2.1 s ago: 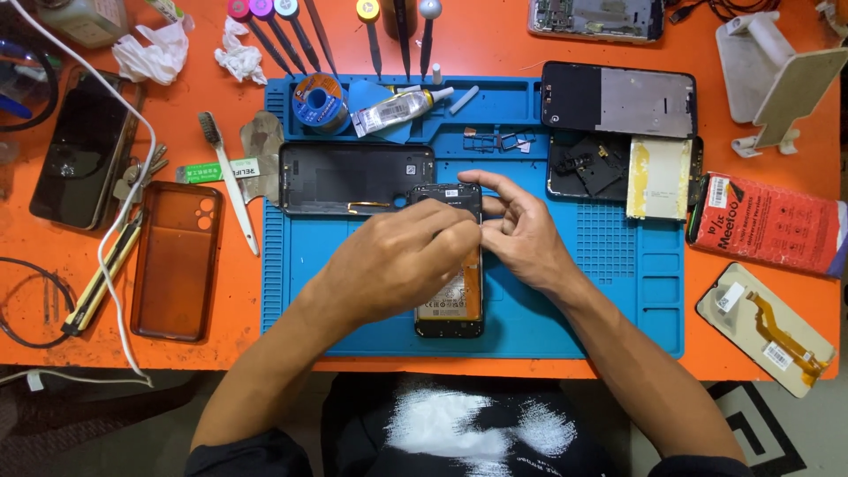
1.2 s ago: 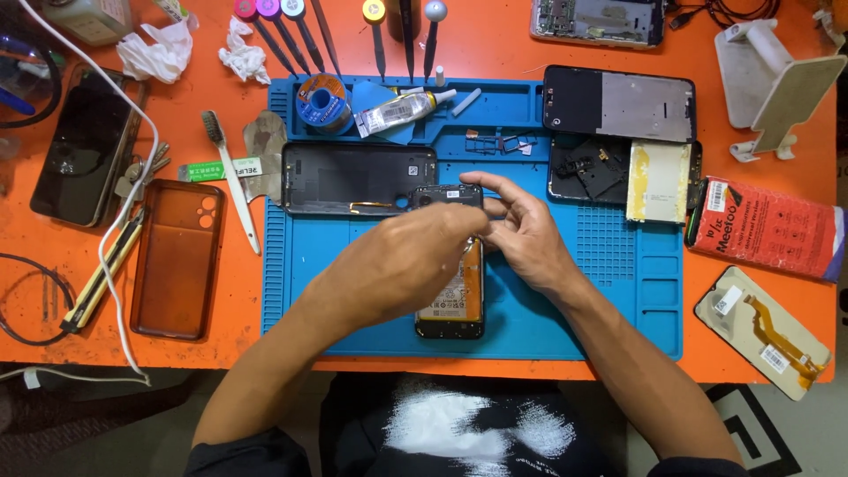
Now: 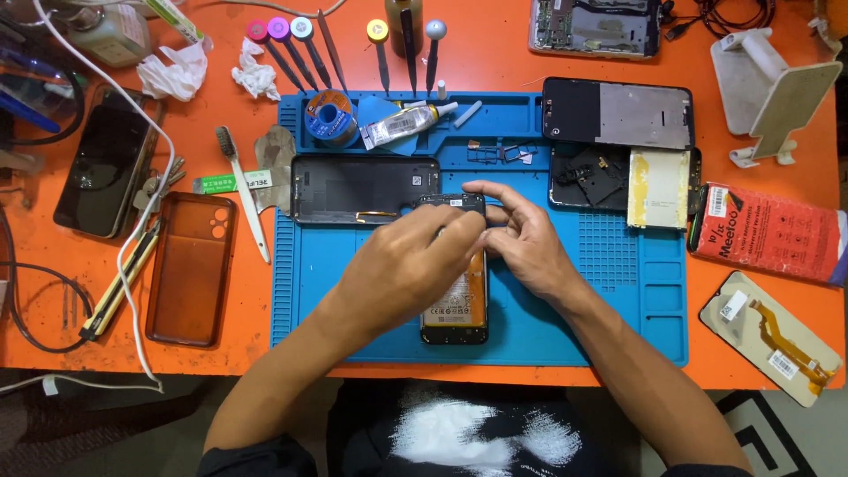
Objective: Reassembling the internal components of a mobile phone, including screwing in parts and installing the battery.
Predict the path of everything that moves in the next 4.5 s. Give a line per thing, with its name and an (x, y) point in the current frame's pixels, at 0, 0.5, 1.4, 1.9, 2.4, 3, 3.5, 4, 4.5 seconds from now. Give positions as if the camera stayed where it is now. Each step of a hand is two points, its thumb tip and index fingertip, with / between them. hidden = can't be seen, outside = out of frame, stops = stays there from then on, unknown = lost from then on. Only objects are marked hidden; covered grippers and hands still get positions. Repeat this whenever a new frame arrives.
black smartphone with open back: (456, 270) (454, 272) (453, 273) (452, 272) (459, 265) (482, 256) stops
black and silver precision screwdriver: hidden hidden hidden hidden (356, 315) (356, 315) (356, 315) (356, 315) (372, 294)
left hand: (468, 240)/(490, 225) (474, 249)/(507, 230) (467, 242)/(494, 227) (460, 234)/(460, 193) (425, 222)/(434, 165) (391, 240)/(414, 205) (377, 240)/(396, 205) (384, 261)/(399, 218) (395, 243)/(416, 213)
right hand: (483, 240)/(462, 183) (475, 230)/(464, 183) (475, 229)/(469, 186) (478, 236)/(463, 183) (490, 226)/(475, 181) (509, 213)/(499, 171) stops

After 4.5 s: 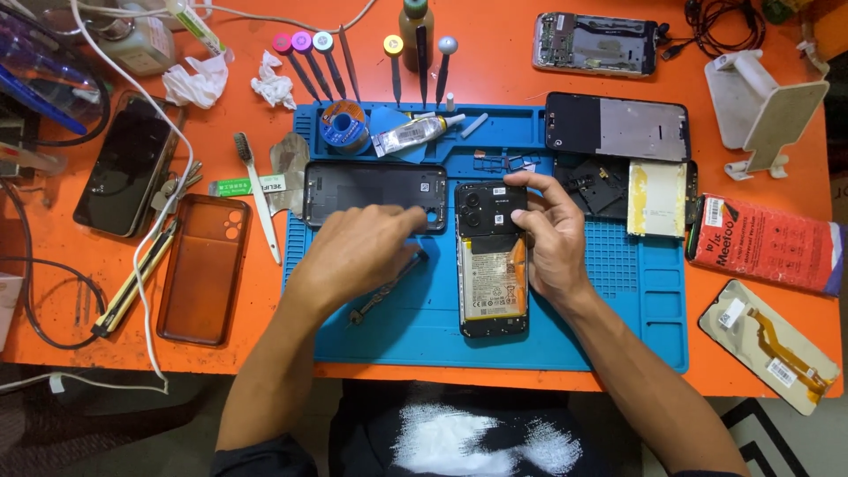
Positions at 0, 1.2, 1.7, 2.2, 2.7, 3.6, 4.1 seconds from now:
black phone back cover: (375, 192) (375, 192) (375, 192) (380, 197) (383, 198) (411, 221) (433, 196)
left hand: (404, 247)/(425, 219) (446, 218)/(458, 196) (380, 184)/(389, 178) (360, 190)/(361, 168) (368, 197)/(362, 175) (391, 189)/(390, 188) (450, 233)/(457, 227)

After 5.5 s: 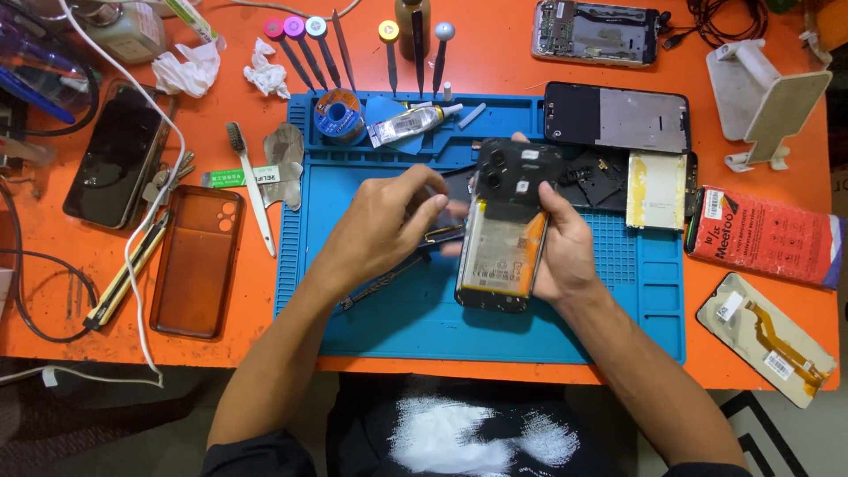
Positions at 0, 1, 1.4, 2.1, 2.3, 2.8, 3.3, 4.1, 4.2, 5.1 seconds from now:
black smartphone with open back: (506, 225) (438, 227) (437, 226) (435, 223) (431, 222) (423, 234) (424, 228) (418, 214) (416, 212) (422, 217)
left hand: (443, 199)/(447, 193) (414, 271)/(420, 198) (412, 268)/(419, 205) (418, 261)/(424, 189) (412, 261)/(413, 184) (424, 206)/(425, 182) (405, 215)/(420, 187) (391, 210)/(404, 185) stops
right hand: (540, 172)/(503, 166) (471, 258)/(430, 191) (465, 256)/(433, 197) (470, 257)/(424, 187) (463, 253)/(413, 183) (448, 260)/(383, 210) (460, 260)/(410, 182) (454, 186)/(462, 120) (452, 185)/(455, 123) (454, 250)/(423, 176)

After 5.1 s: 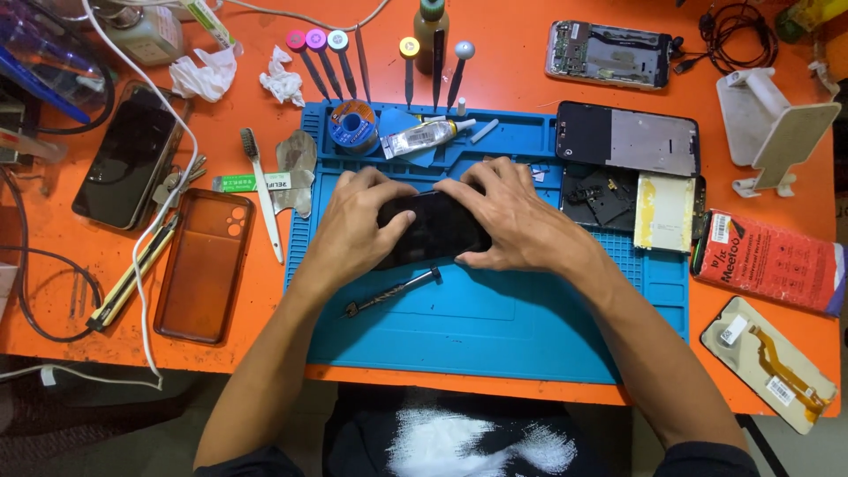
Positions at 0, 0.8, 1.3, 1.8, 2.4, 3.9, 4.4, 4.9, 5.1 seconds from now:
black smartphone with open back: (435, 228) (441, 228) (443, 231) (541, 218) (629, 66) (612, 57) stops
black and grey phone midframe: (628, 139) (628, 139) (628, 139) (628, 139) (628, 139) (622, 133) (596, 159) (474, 222) (452, 228)
left hand: (407, 215)/(415, 193) (418, 272)/(425, 195) (412, 268)/(428, 199) (502, 252)/(527, 186) (577, 104)/(611, 34) (562, 151)/(569, 145) (541, 167)/(544, 173) (418, 236)/(414, 248) (403, 215)/(403, 215)
right hand: (464, 262)/(437, 188) (464, 261)/(442, 189) (465, 263)/(449, 191) (567, 259)/(566, 179) (635, 113)/(657, 41) (647, 171)/(657, 151) (629, 196)/(644, 183) (512, 239)/(513, 233) (503, 220)/(494, 213)

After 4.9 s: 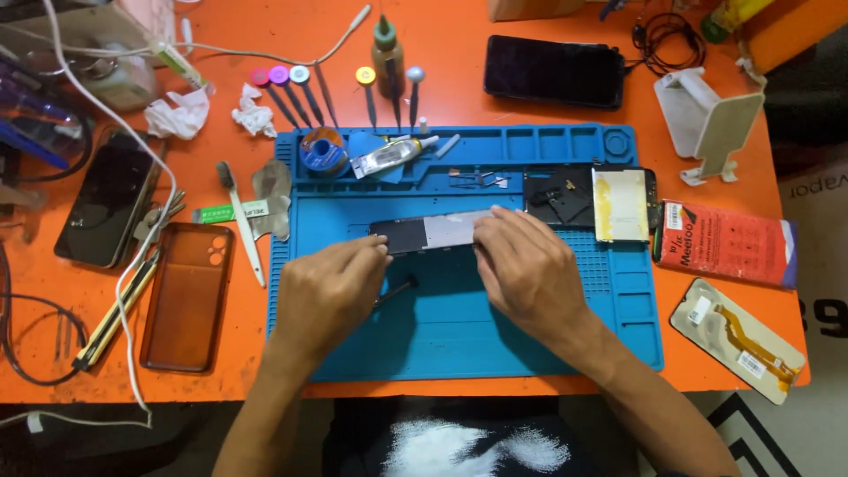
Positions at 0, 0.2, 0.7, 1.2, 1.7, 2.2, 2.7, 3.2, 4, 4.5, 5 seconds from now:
black and silver precision screwdriver: (395, 290) (395, 290) (395, 290) (395, 290) (402, 304) (337, 228) (317, 255) stops
black and grey phone midframe: (437, 232) (417, 240) (414, 241) (416, 252) (420, 254) (421, 253) (416, 250) (421, 248) (423, 246) (427, 232) (443, 213)
left hand: (384, 249)/(382, 261) (368, 231)/(368, 231) (353, 213)/(362, 217) (356, 226)/(354, 218) (389, 308)/(387, 301) (344, 240)/(335, 246) (383, 232)/(379, 234) (381, 233)/(379, 235) (386, 193)/(394, 187) (385, 239)/(398, 206) (385, 215)/(397, 191)
right hand: (474, 244)/(474, 239) (464, 227)/(454, 222) (440, 277)/(429, 208) (444, 283)/(431, 219) (443, 287)/(428, 226) (447, 283)/(435, 229) (446, 278)/(435, 227) (445, 279)/(436, 226) (451, 277)/(457, 231) (474, 245)/(471, 210) (498, 197)/(481, 192)

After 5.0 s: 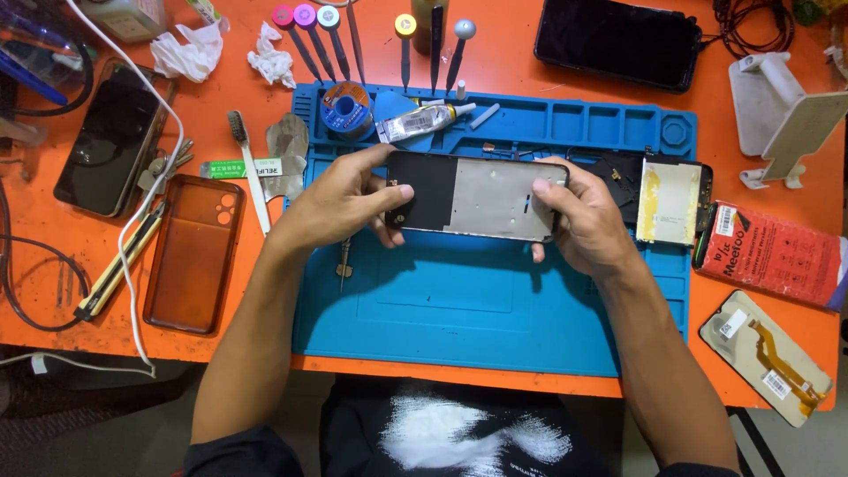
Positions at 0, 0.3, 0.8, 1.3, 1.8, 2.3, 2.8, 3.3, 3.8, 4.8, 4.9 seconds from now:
black and grey phone midframe: (474, 196) (474, 198) (469, 199) (475, 199) (465, 199) (456, 226) (451, 228) (455, 225) (457, 222) (459, 225) (453, 227)
white battery with yellow adhesive: (668, 201) (668, 201) (668, 201) (668, 201) (668, 201) (668, 201) (668, 201) (668, 201) (673, 200) (520, 205) (503, 205)
left hand: (412, 194)/(427, 168) (409, 201)/(419, 161) (385, 151)/(414, 175) (401, 176)/(423, 169) (390, 172)/(418, 175) (408, 251)/(429, 200) (397, 261)/(436, 193) (438, 232)/(452, 199) (487, 249)/(508, 220) (448, 217)/(454, 167) (444, 210)/(448, 159)
right hand: (539, 185)/(518, 176) (530, 190)/(516, 176) (565, 174)/(512, 179) (533, 191)/(514, 156) (552, 183)/(510, 176) (514, 247)/(482, 213) (486, 260)/(459, 213) (502, 269)/(491, 221) (631, 231)/(703, 192) (530, 254)/(533, 201) (520, 241)/(506, 196)

